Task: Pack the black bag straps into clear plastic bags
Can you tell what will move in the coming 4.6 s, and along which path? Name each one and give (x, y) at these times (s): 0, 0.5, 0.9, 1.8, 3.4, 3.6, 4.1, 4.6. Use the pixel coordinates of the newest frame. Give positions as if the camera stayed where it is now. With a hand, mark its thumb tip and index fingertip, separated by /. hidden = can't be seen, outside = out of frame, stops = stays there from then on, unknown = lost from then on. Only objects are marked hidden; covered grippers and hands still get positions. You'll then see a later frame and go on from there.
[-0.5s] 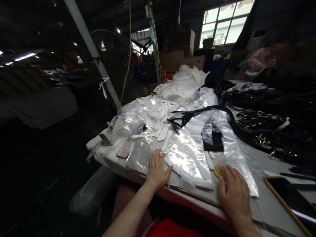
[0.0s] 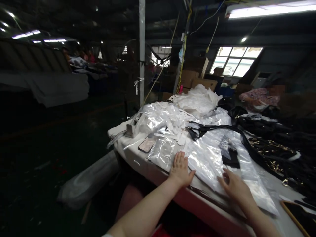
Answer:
long clear plastic bag: hidden hidden hidden hidden (146, 196) (157, 232) (189, 210) (195, 218)
short white paper strip: (222, 172) (222, 157) (187, 148) stops
left hand: (196, 171)/(187, 157) (195, 171)/(187, 157) (183, 203)/(182, 183) (164, 217)/(165, 204) (126, 173)/(137, 184) (177, 195)/(174, 213) (192, 233)/(191, 229) (193, 232)/outside
right hand: (221, 177)/(223, 171) (222, 161)/(222, 158) (192, 151)/(191, 150) (214, 176)/(213, 171) unknown

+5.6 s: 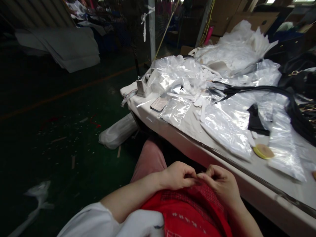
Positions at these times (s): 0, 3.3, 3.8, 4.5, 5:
black strap with gold clasps: hidden (275, 89) (276, 85) (265, 139) (262, 137)
long clear plastic bag: (197, 180) hidden hidden (193, 170) (194, 171)
right hand: (199, 174)/(206, 181) (215, 99)/(213, 102) (235, 88)/(231, 91) (226, 157)/(224, 155) (229, 154)/(227, 151)

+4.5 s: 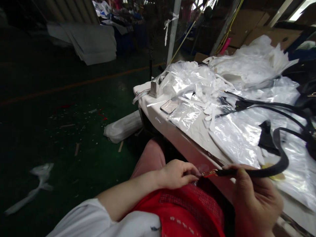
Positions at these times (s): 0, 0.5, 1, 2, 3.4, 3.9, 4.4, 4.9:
black strap with gold clasps: (282, 158) (278, 156) (256, 147) (266, 164) (285, 174) (279, 178) (272, 181) (298, 176)
long clear plastic bag: (197, 178) (198, 178) (201, 178) (205, 167) hidden hidden hidden (200, 181)
left hand: (198, 180)/(200, 179) (199, 184)/(203, 181) (203, 173)/(207, 180) (207, 164)/(201, 176) unknown
right hand: (237, 170)/(233, 167) (239, 167)/(236, 164) (220, 168)/(216, 163) (247, 154)/(224, 149) (276, 163)/(243, 155) unknown

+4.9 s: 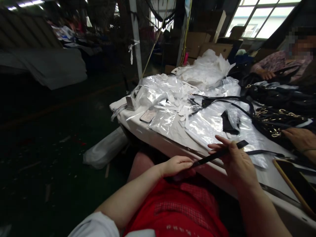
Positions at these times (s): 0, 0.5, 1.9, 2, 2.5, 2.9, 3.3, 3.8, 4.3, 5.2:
black strap with gold clasps: (239, 145) (229, 154) (266, 108) (270, 95) (238, 112) (232, 128) (235, 123) (234, 135) (225, 129) (235, 123)
long clear plastic bag: (184, 175) (195, 161) (177, 172) (180, 170) (203, 146) (200, 150) hidden hidden hidden hidden
left hand: (196, 165)/(198, 170) (197, 150)/(198, 161) (216, 134)/(210, 150) (221, 130)/(217, 144) (211, 122)/(209, 139) (208, 130)/(207, 141) (229, 138)/(222, 144) (230, 148)/(220, 158) (222, 137)/(212, 147) (235, 130)/(226, 139)
right hand: (232, 141)/(217, 137) (206, 146)/(194, 144) (247, 111)/(226, 110) (248, 103)/(221, 106) (220, 118)/(209, 113) (239, 113)/(220, 112) (234, 111)/(216, 108) (258, 91)/(246, 92) (288, 82)/(263, 91) (244, 103)/(222, 113)

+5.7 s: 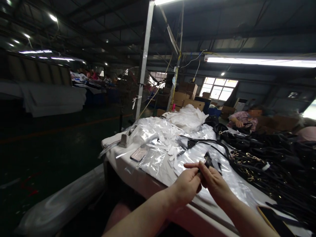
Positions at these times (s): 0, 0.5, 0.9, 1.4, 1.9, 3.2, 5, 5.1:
black strap with gold clasps: (202, 170) (206, 175) (209, 180) (201, 198) (197, 196) (199, 174) (154, 197) outside
long clear plastic bag: hidden hidden (180, 217) (176, 233) (173, 230) (196, 179) (122, 208) (107, 228)
left hand: (206, 171)/(204, 184) (210, 178)/(205, 192) (208, 185)/(207, 199) (200, 203)/(202, 220) (195, 185)/(204, 201) (224, 132)/(225, 146) (72, 216)/(71, 231) (93, 220)/outside
right hand: (198, 162)/(187, 167) (201, 167)/(188, 173) (215, 156)/(204, 163) (223, 158)/(207, 160) (228, 152)/(207, 157) (249, 93)/(232, 105) unknown

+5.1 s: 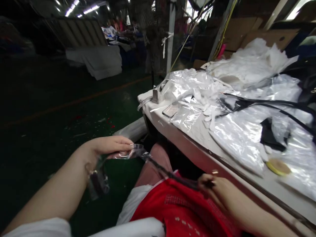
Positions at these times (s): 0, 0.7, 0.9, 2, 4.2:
black strap with gold clasps: (158, 166) (177, 173) (182, 178) (187, 177) (193, 156)
long clear plastic bag: (146, 157) (175, 176) (177, 183) (185, 181) (189, 152)
left hand: (135, 149)/(134, 158) (165, 174)/(158, 174) (178, 182)/(172, 182) (182, 176)/(179, 181) (185, 156)/(186, 154)

